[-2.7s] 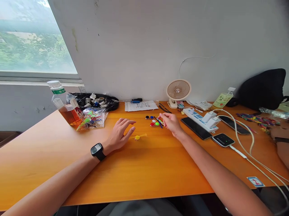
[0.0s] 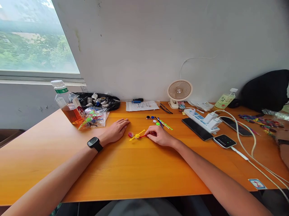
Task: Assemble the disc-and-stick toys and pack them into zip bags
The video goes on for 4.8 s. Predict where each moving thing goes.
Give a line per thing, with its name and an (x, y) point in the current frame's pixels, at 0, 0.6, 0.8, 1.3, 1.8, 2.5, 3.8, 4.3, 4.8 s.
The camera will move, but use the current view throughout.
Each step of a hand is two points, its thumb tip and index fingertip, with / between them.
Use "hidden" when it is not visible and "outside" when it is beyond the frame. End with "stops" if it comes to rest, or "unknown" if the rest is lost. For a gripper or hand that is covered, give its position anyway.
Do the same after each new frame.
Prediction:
yellow disc-and-stick spinner: (137, 136) (137, 136) (137, 133) (139, 124) stops
red disc: (131, 134) (133, 130) (130, 127) (135, 132) (139, 138) stops
red arrow stick: (142, 137) (146, 145) (143, 134) (144, 127) (138, 137) (138, 137) stops
left hand: (127, 126)/(131, 123) (134, 131)/(136, 131) (132, 128)/(130, 130) (142, 140)/(141, 140) (132, 128)/(135, 130) (141, 140)/(140, 140) (134, 127)/(135, 125) (123, 127)/(129, 120) (125, 127)/(129, 118)
right hand: (147, 135)/(144, 137) (148, 141)/(148, 144) (144, 135)/(142, 136) (148, 127)/(146, 129) (140, 136)/(140, 135) (139, 136)/(141, 134) (153, 117)/(153, 125) (164, 122)/(164, 123) (167, 122)/(168, 123)

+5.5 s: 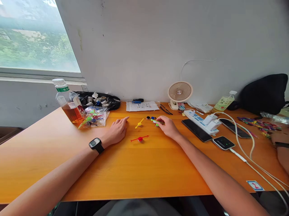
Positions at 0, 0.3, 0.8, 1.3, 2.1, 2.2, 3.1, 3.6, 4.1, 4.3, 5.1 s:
red arrow stick: (140, 138) (140, 138) (140, 138) (140, 138) (143, 136) (140, 131) (135, 125) stops
green disc: (158, 125) (158, 125) (158, 125) (158, 125) (158, 125) (158, 125) (142, 140) stops
green arrow stick: (158, 122) (157, 122) (156, 123) (156, 123) (156, 124) (156, 124) (140, 139) (139, 139) (142, 139) stops
left hand: (126, 127)/(129, 118) (126, 127)/(130, 119) (126, 127)/(130, 119) (126, 127)/(130, 119) (141, 140)/(143, 141) (138, 135)/(140, 136) (142, 143)/(142, 140) (141, 141)/(141, 141) (135, 130)/(139, 130) (134, 128)/(138, 130) (131, 123)/(132, 123)
right hand: (156, 122)/(156, 122) (157, 123)/(156, 124) (157, 124)/(156, 125) (157, 125)/(157, 126) (158, 125)/(157, 126) (158, 125)/(157, 126) (143, 139)/(142, 140) (144, 141)/(144, 145) (148, 126)/(149, 127) (146, 127)/(146, 131) (163, 124)/(164, 125)

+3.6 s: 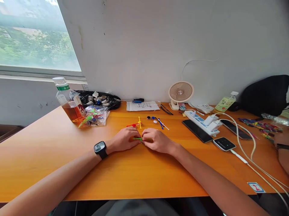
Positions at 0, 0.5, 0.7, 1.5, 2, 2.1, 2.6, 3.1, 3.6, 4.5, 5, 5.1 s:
green disc: (141, 140) (143, 139) (143, 139) (143, 139) (143, 139) (143, 139) (143, 139) (143, 139) (143, 139) (143, 139) (144, 126) (144, 126)
green arrow stick: (140, 139) (143, 138) (143, 138) (143, 138) (143, 138) (143, 138) (143, 138) (143, 138) (143, 138) (144, 140) (144, 126) (144, 126)
white disc: (155, 121) (155, 121) (155, 121) (155, 121) (155, 121) (155, 121) (155, 121) (155, 121) (155, 121) (154, 128) (153, 133) (152, 136)
white arrow stick: (164, 125) (164, 125) (164, 125) (162, 122) (162, 120) (161, 120) (161, 119) (160, 119) (159, 121) (157, 127) (157, 131) (155, 135)
left hand: (141, 141)/(141, 141) (136, 129)/(139, 130) (135, 128)/(139, 130) (132, 123)/(133, 123) (135, 126)/(136, 126) (135, 127)/(138, 126) (135, 127)/(138, 127) (135, 128)/(138, 127) (136, 128)/(138, 128) (143, 147)/(145, 143) (139, 136)/(140, 130) (141, 139)/(143, 132)
right hand: (145, 141)/(144, 145) (149, 126)/(150, 127) (146, 127)/(147, 131) (164, 124)/(164, 125) (163, 122)/(162, 121) (163, 121)/(160, 119) (161, 119)/(159, 119) (162, 121)/(159, 120) (162, 123)/(160, 124) (161, 126)/(165, 130) (161, 130)/(164, 136) (159, 133)/(161, 139)

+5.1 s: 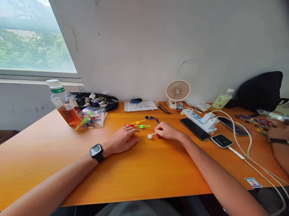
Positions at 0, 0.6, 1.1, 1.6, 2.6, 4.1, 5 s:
white disc: (150, 136) (141, 140) (140, 140) (141, 140) hidden (141, 143) (141, 143)
white arrow stick: (153, 134) (138, 137) (138, 138) (140, 139) hidden (142, 144) (142, 144)
left hand: (139, 140)/(141, 132) (136, 137)/(138, 135) (140, 141)/(141, 141) (141, 141)/(140, 144) (140, 142)/(140, 143) (136, 133)/(138, 130) (138, 135)/(140, 134)
right hand: (157, 132)/(159, 138) (141, 137)/(141, 137) (140, 139)/(142, 134) (141, 139)/(141, 136) (141, 139)/(141, 137) (148, 122)/(149, 130) (158, 123)/(160, 124)

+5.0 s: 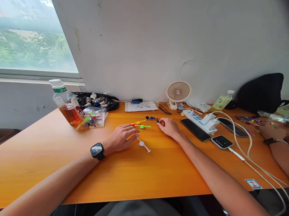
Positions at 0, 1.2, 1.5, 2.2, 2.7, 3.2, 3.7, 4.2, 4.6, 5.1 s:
white disc: (141, 143) (143, 142) (140, 127) (139, 125) stops
white arrow stick: (143, 145) (146, 140) (142, 126) (139, 126) stops
blue disc: (152, 118) (152, 118) (153, 120) (141, 140) stops
blue arrow stick: (158, 121) (156, 119) (156, 121) (144, 132) (145, 138) (140, 141) (141, 142) (141, 140) stops
left hand: (138, 135)/(140, 134) (144, 152)/(145, 149) (140, 142)/(145, 131) (140, 138)/(142, 130) (138, 140)/(141, 140) (140, 142)/(143, 143) (142, 144)/(144, 145) (137, 133)/(140, 130) (143, 148)/(146, 143) (137, 138)/(142, 135)
right hand: (158, 123)/(160, 124) (159, 121)/(156, 122) (161, 121)/(158, 122) (150, 132)/(148, 132) (146, 139)/(144, 140) (148, 141)/(146, 144) (148, 142)/(147, 145) (145, 127)/(145, 130) (146, 133)/(142, 131) (145, 130)/(145, 130)

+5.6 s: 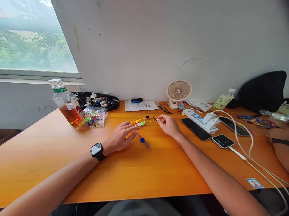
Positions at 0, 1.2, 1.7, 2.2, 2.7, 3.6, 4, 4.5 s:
blue arrow stick: (143, 140) (143, 140) (143, 140) (148, 141) (140, 127) (135, 124) stops
left hand: (137, 133)/(142, 129) (136, 131)/(139, 128) (136, 132)/(141, 129) (144, 154)/(152, 145) (139, 142)/(145, 129) (140, 142)/(143, 131) stops
right hand: (157, 119)/(157, 122) (160, 118)/(158, 118) (157, 120)/(155, 120) (158, 123)/(152, 121) (157, 122)/(152, 122) (157, 123)/(152, 122) (157, 123)/(151, 122) (162, 121)/(158, 123)

